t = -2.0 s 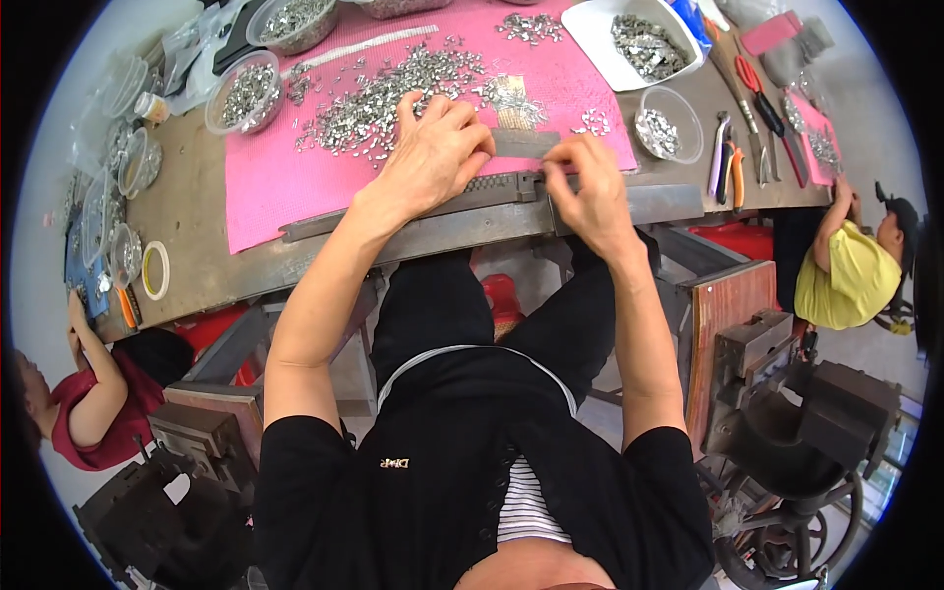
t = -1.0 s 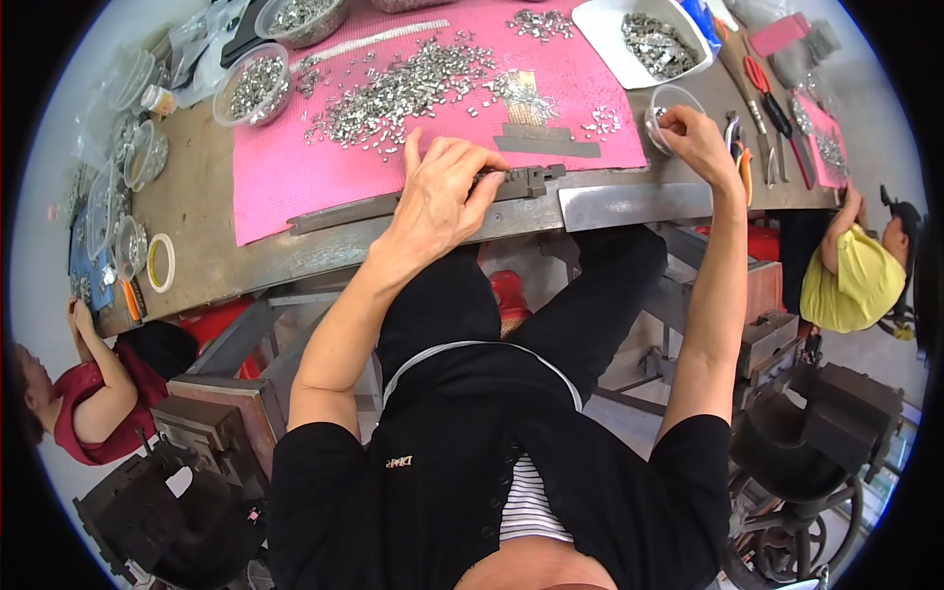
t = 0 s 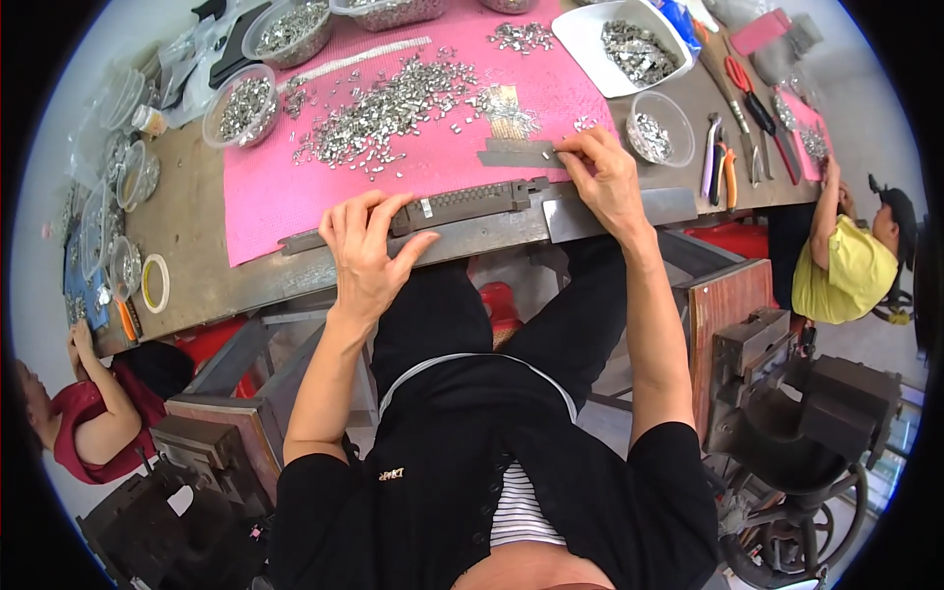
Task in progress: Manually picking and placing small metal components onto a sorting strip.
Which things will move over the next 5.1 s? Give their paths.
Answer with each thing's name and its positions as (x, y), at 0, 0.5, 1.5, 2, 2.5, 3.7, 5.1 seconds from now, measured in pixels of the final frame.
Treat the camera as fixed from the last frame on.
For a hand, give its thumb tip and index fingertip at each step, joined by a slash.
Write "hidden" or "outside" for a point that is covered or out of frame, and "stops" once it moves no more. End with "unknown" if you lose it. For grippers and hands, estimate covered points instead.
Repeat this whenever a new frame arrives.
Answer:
dark slotted metal sorting jig: (470, 204) (468, 204) (461, 205) (457, 207) (444, 211) (412, 223) (412, 223)
right hand: (564, 156)/(564, 146) (555, 158)/(552, 144) (511, 190)/(514, 184) (513, 192)/(515, 183) (514, 186)/(510, 177) (457, 182)/(457, 178) (394, 165)/(394, 157)

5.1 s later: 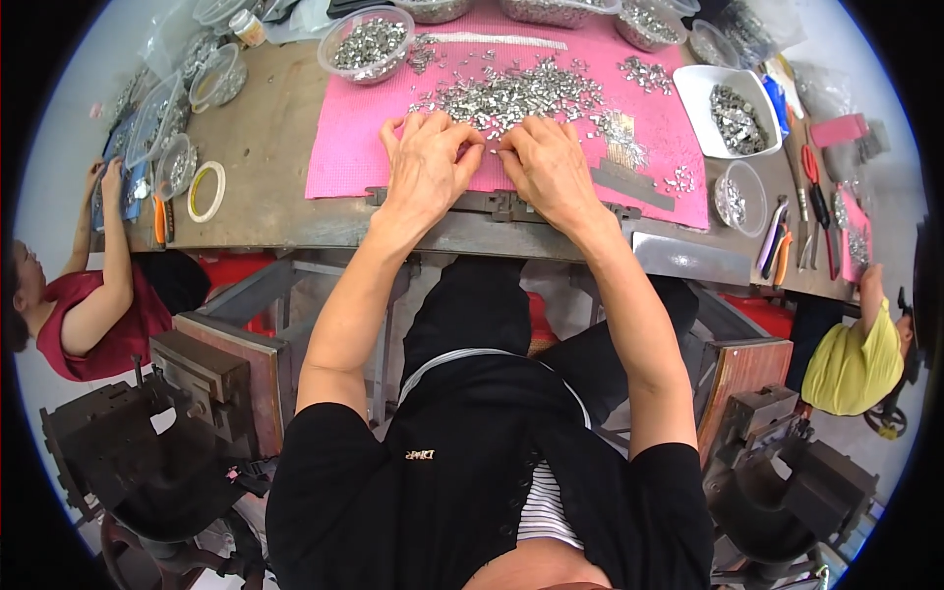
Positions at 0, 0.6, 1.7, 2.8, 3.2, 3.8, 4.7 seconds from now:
left hand: (476, 150)/(476, 141) (477, 149)/(477, 142) (542, 208)/(541, 198) (477, 152)/(475, 145) (487, 155)/(485, 147) (481, 149)/(475, 146) (473, 149)/(473, 143)
right hand: (503, 152)/(506, 144) (510, 148)/(510, 144) (566, 207)/(570, 199) (503, 147)/(501, 144) (505, 148)/(505, 143) (568, 208)/(575, 202) (549, 147)/(555, 143)

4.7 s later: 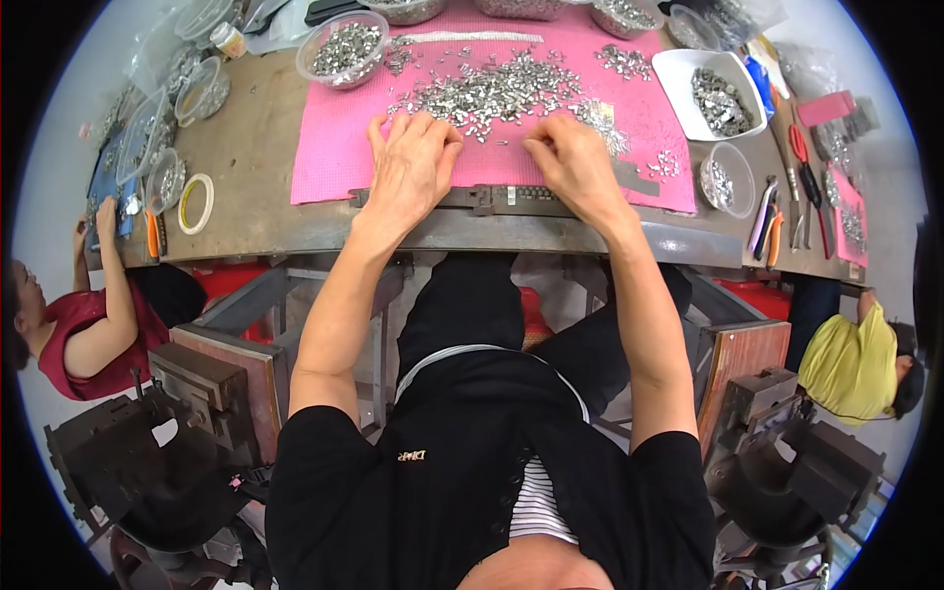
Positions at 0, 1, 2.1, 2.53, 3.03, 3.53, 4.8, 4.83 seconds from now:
dark slotted metal sorting jig: (535, 202) (558, 205) (553, 214) (556, 201) stops
left hand: (454, 147)/(453, 140) (534, 198)/(529, 187) (496, 224)/(476, 208) (498, 205)/(479, 182) (536, 179)/(528, 127) (492, 154)/(492, 143) (499, 147)/(499, 138) (501, 148)/(500, 138)
right hand: (529, 141)/(535, 136) (562, 202)/(566, 197) (590, 231)/(609, 213) (597, 218)/(607, 190) (555, 175)/(552, 139) (582, 158)/(577, 146) (527, 143)/(530, 134) (529, 143)/(532, 134)

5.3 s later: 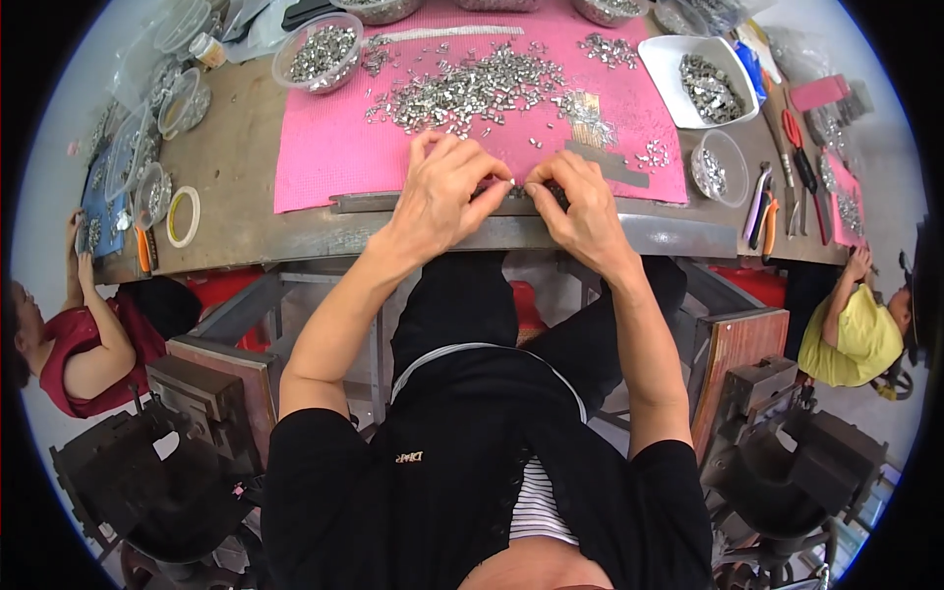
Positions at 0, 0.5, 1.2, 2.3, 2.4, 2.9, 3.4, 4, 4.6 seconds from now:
left hand: (500, 185)/(497, 175) (499, 198)/(497, 185) (529, 142)/(527, 132) (515, 183)/(511, 175) (516, 192)/(512, 184) (502, 152)/(499, 121) (524, 194)/(518, 154) (489, 130)/(478, 121) (479, 132)/(473, 109)
right hand: (532, 188)/(536, 183) (529, 184)/(530, 176) (560, 143)/(566, 141) (551, 135)/(558, 129) (541, 131)/(554, 126) (543, 126)/(558, 123) (549, 125)/(558, 124) (541, 186)/(543, 183) (513, 140)/(490, 111)

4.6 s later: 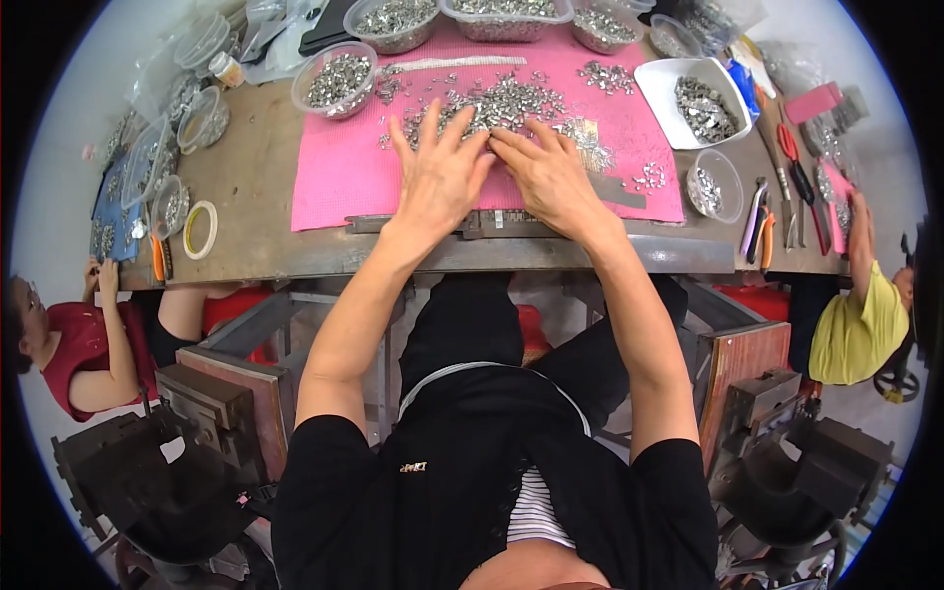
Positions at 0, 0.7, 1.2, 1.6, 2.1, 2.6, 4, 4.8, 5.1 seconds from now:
dark slotted metal sorting jig: (527, 224) (527, 224) (527, 224) (527, 224) (527, 224) (527, 224) (527, 224) (527, 224) (548, 226)
left hand: (486, 159)/(480, 136) (491, 174)/(488, 166) (501, 153)/(495, 148) (501, 148)/(494, 145) (499, 163)/(495, 159) (503, 186)/(502, 178) (522, 219)/(522, 207) (553, 222)/(553, 207) (509, 222)/(513, 207)
right hand: (518, 166)/(496, 139) (550, 176)/(544, 168) (515, 166)/(521, 159) (547, 200)/(553, 194) (550, 205)/(551, 196) (538, 164)/(543, 159) (558, 141)/(561, 135) (574, 210)/(569, 202) (564, 213)/(565, 201)

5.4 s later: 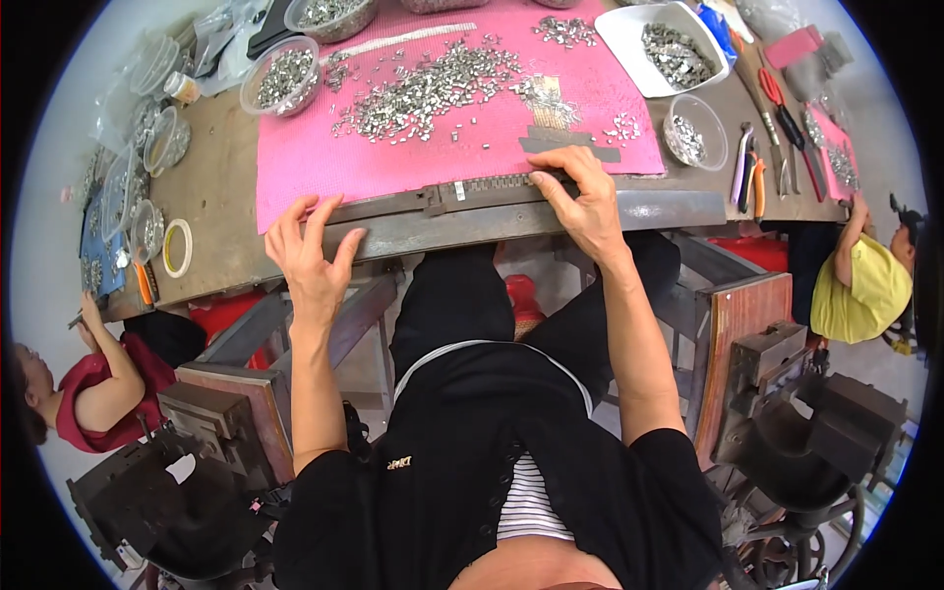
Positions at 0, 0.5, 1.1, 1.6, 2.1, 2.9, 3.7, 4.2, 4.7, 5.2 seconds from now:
dark slotted metal sorting jig: (494, 192) (514, 188) (520, 199) (489, 196) stops
long narrow dark metal bar: (376, 206) (477, 209) (510, 185) (479, 184) stops
left hand: (360, 227)/(345, 203) (470, 225)/(473, 186) (504, 211)/(505, 192) (493, 179)/(488, 168) (493, 115)/(490, 108) (501, 177)/(509, 171) (501, 160)/(504, 157) (495, 157)/(490, 150) (497, 155)/(504, 149) (509, 151)/(507, 142)
right hand: (536, 177)/(537, 162) (565, 164)/(569, 147) (566, 189)/(562, 194) (487, 111)/(485, 102) (515, 133)/(517, 125) (539, 181)/(542, 173) (535, 197)/(536, 188) (527, 76)/(530, 73) (522, 141)/(533, 136) (525, 150)/(529, 140)

